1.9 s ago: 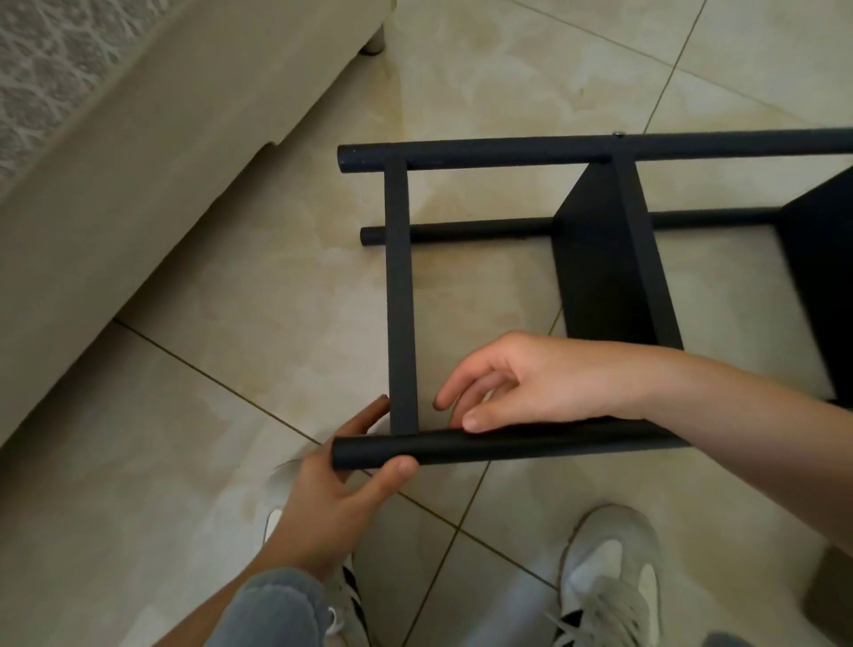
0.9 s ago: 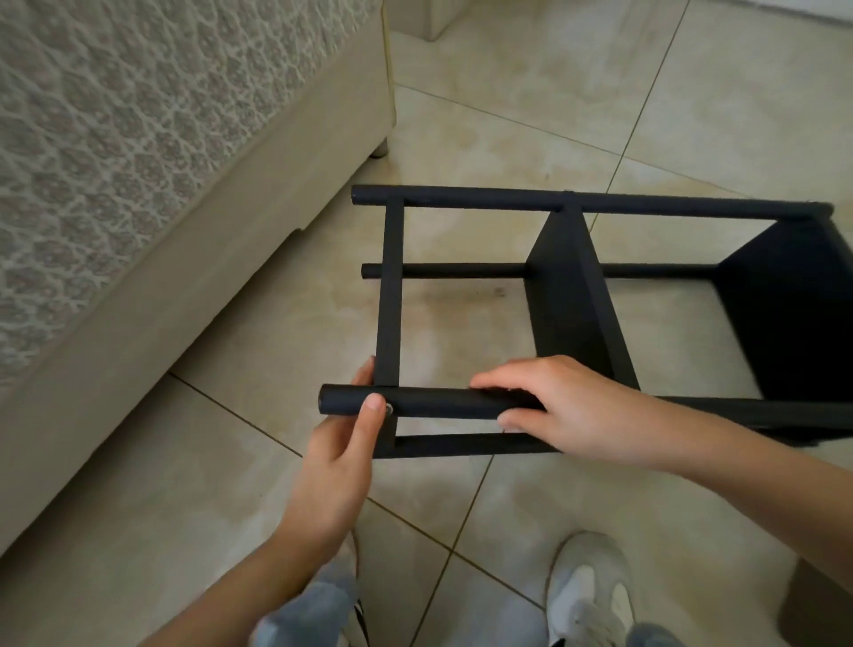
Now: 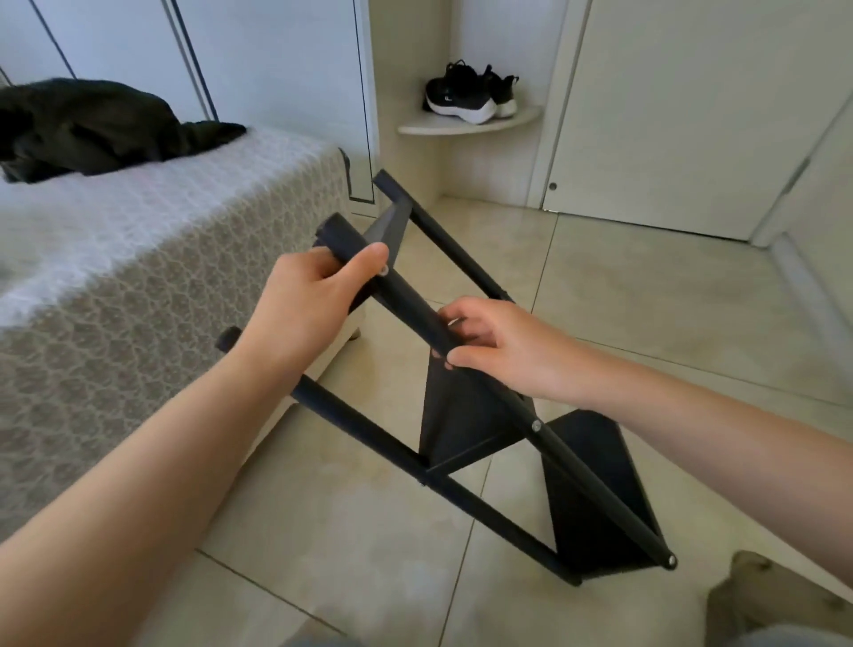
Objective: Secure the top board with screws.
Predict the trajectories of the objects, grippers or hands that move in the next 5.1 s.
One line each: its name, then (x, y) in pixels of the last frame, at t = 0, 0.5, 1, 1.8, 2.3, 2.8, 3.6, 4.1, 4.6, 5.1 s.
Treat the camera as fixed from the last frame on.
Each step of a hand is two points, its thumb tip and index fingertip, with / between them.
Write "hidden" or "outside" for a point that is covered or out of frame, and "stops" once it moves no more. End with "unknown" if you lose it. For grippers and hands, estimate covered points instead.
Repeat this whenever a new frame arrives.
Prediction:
black three-tier shelf rack: (469, 407) (536, 419) (647, 456) (643, 480) (588, 436) (598, 424) (629, 395) (633, 417) (681, 449) (728, 452)
left hand: (377, 244)/(373, 287) (557, 231)/(555, 235) (658, 336)/(664, 271) (605, 389)/(609, 320) (602, 393)/(606, 323) (587, 357)/(579, 287) (465, 225)/(443, 183) (619, 309)/(529, 261) (821, 364)/(782, 366) (831, 362)/(837, 353)
right hand: (447, 354)/(430, 318) (525, 388)/(527, 343) (550, 452)/(569, 410) (607, 419)/(603, 392) (711, 322)/(741, 290) (740, 333)/(749, 305) (768, 421)/(795, 384) (755, 443)/(779, 418) outside outside

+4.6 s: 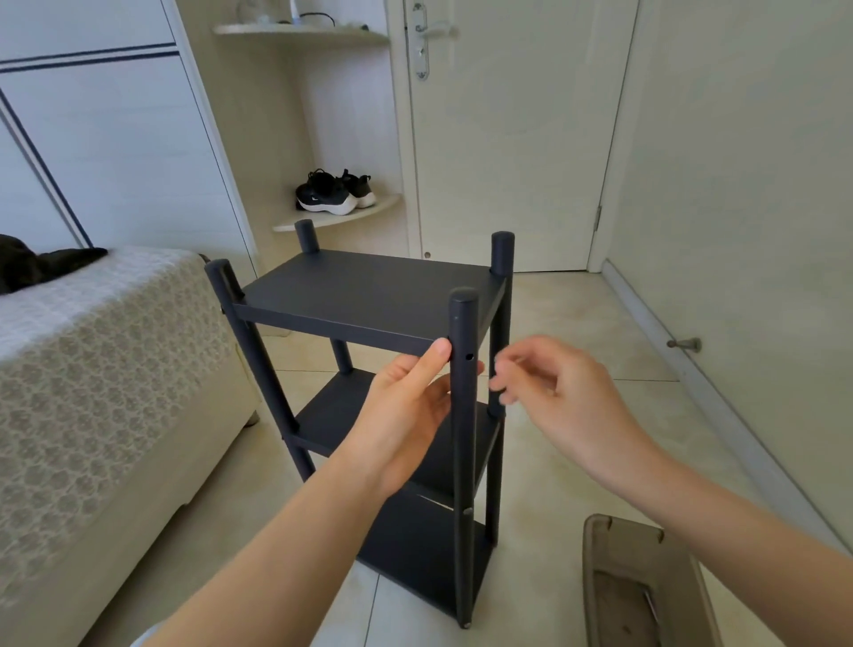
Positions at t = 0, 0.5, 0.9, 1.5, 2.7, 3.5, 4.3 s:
left hand: (446, 341)/(461, 350) (449, 339)/(471, 333) (451, 355)/(474, 359) (451, 344)/(468, 352) (456, 341)/(467, 355) (480, 376)/(483, 372) (477, 378)/(471, 383)
right hand: (497, 362)/(491, 361) (472, 306)/(461, 282) (478, 304)/(462, 287) (476, 303)/(460, 283) (505, 304)/(485, 261) (479, 335)/(446, 306) (514, 300)/(529, 292)

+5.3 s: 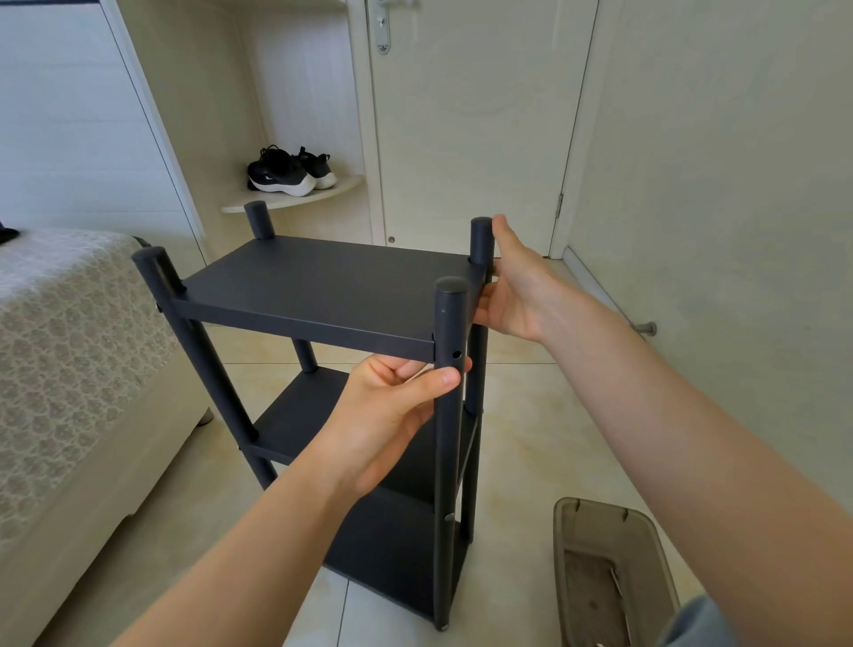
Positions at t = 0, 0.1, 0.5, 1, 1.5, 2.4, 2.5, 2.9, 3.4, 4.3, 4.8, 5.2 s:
black three-tier shelf rack: (367, 414) (368, 414) (372, 414) (375, 423) (375, 423) (380, 421) (383, 418) (383, 412) (384, 414) (378, 423) stops
translucent gray plastic bin: (613, 576) (613, 576) (613, 576) (613, 576) (580, 604) (545, 608) stops
silver screw: hidden hidden hidden hidden hidden hidden hidden hidden hidden (513, 488) (516, 361) (507, 361)
left hand: (458, 373)/(460, 378) (465, 372)/(465, 377) (484, 371)/(484, 368) (466, 355)/(491, 358) (468, 359)/(482, 360) (469, 356)/(482, 369) (469, 357)/(480, 368) (469, 372)/(475, 376) (469, 366)/(473, 373) (457, 354)/(475, 358) (452, 351)/(463, 359) (458, 349)/(472, 359)
right hand: (492, 219)/(455, 263) (504, 230)/(463, 272) (553, 409)/(542, 432) (575, 573)/(572, 577) (515, 630)/(531, 611) (539, 634)/(539, 626) (539, 626)/(537, 620) (546, 622)/(538, 612) (543, 620)/(534, 609) (514, 459)/(521, 470) (526, 377)/(540, 383) (517, 377)/(529, 384)

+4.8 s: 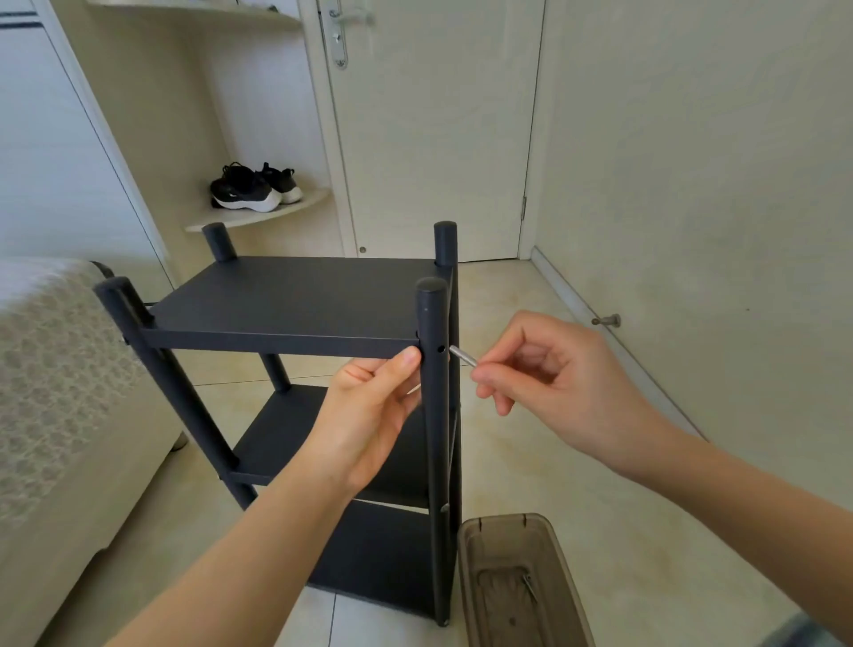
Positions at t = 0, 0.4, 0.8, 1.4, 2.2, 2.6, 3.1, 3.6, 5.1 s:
silver screw: (464, 356) (457, 357) (449, 357) (446, 352) (440, 351) (442, 350) (443, 351) hidden (443, 351)
right hand: (474, 371)/(487, 375) (467, 372)/(478, 377) (461, 373)/(469, 378) (454, 356)/(467, 366) (435, 353)/(448, 356) (435, 358)/(448, 353) (435, 360)/(446, 358) (429, 353)/(450, 357) (446, 347)/(447, 354)

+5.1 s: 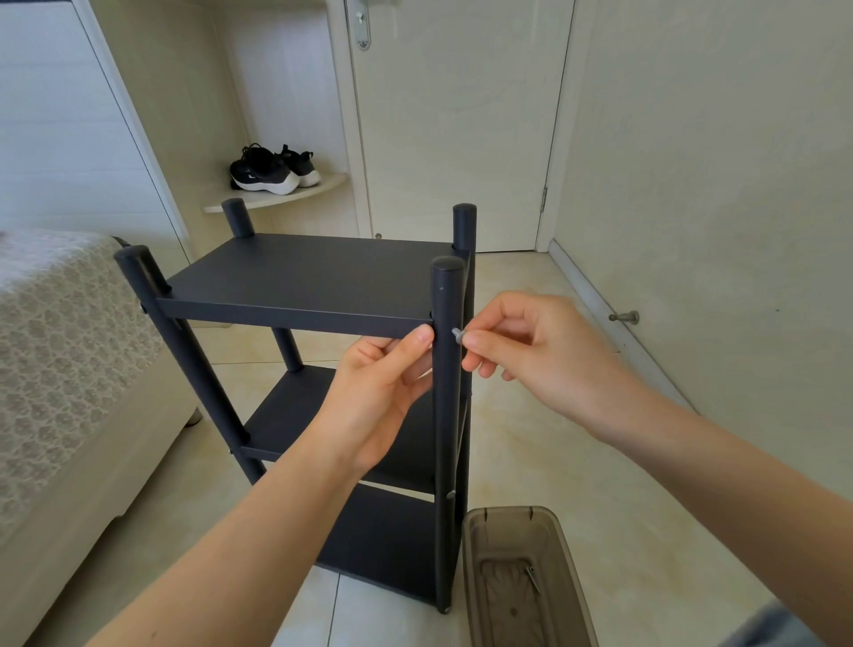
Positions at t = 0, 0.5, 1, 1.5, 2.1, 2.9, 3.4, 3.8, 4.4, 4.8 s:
black three-tier shelf rack: (349, 411) (352, 410) (353, 407) (351, 408) (354, 409) (354, 409) (353, 411) (358, 407) (374, 403) (380, 400)
left hand: (425, 330)/(446, 336) (429, 327)/(449, 326) (431, 327)/(445, 324) (436, 333)/(441, 338) (459, 325)/(436, 300) (459, 320)/(439, 290) (460, 319)/(439, 293) (459, 319)/(433, 305) (458, 320)/(429, 315) (458, 321)/(430, 321)
right hand: (462, 331)/(462, 339) (462, 325)/(430, 247) (459, 324)/(430, 243) (452, 318)/(439, 240) (454, 317)/(445, 309) (460, 291)/(442, 312) (510, 448)/(507, 459) (527, 540)/(529, 554) (531, 625)/(532, 625) (537, 625)/(535, 617)

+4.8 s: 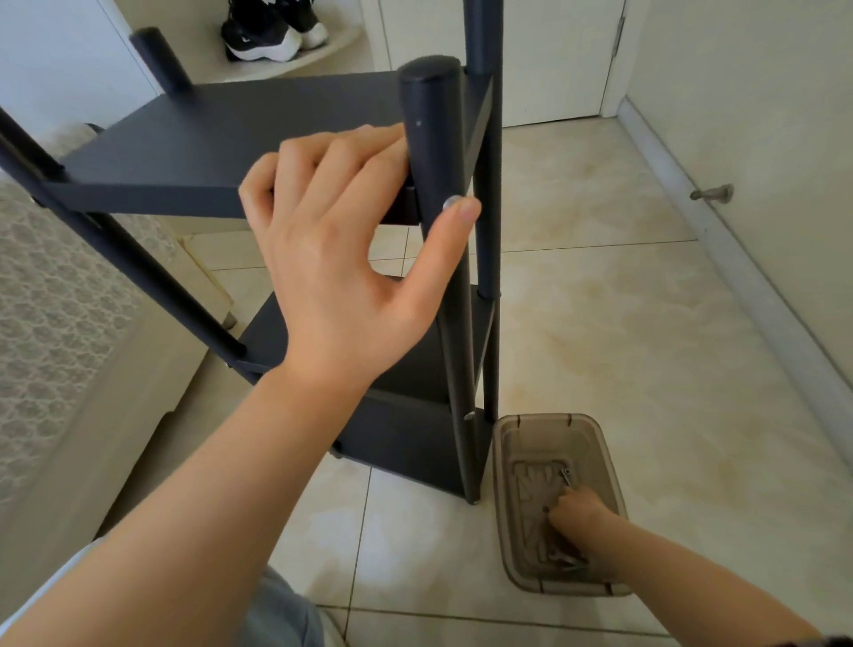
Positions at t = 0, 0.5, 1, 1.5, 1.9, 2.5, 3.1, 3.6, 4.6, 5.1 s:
black three-tier shelf rack: (344, 307) (354, 302) (343, 307) (346, 319) (307, 280) (239, 247) (298, 331) (318, 383) (319, 403) (325, 400)
translucent gray plastic bin: (560, 503) (623, 481) (585, 453) stops
silver screw: (453, 201) (450, 199) (455, 208) hidden hidden hidden hidden (184, 431) (201, 485) (209, 484)
left hand: (453, 179)/(419, 186) (450, 175)/(417, 190) (462, 185)/(437, 176) (466, 175)/(452, 153) (407, 91)/(395, 74) outside/(135, 25) (138, 284)/(142, 284) (173, 441)/(190, 419) (207, 485)/(172, 421) (208, 483)/(221, 441)
right hand: (567, 524)/(565, 515) (609, 478)/(599, 474) (547, 369)/(546, 370) (472, 289)/(453, 305) (438, 239)/(420, 253) (298, 106)/(304, 127) (276, 245)/(290, 248) (275, 358)/(289, 355) (288, 405)/(300, 400) (293, 410)/(304, 410)

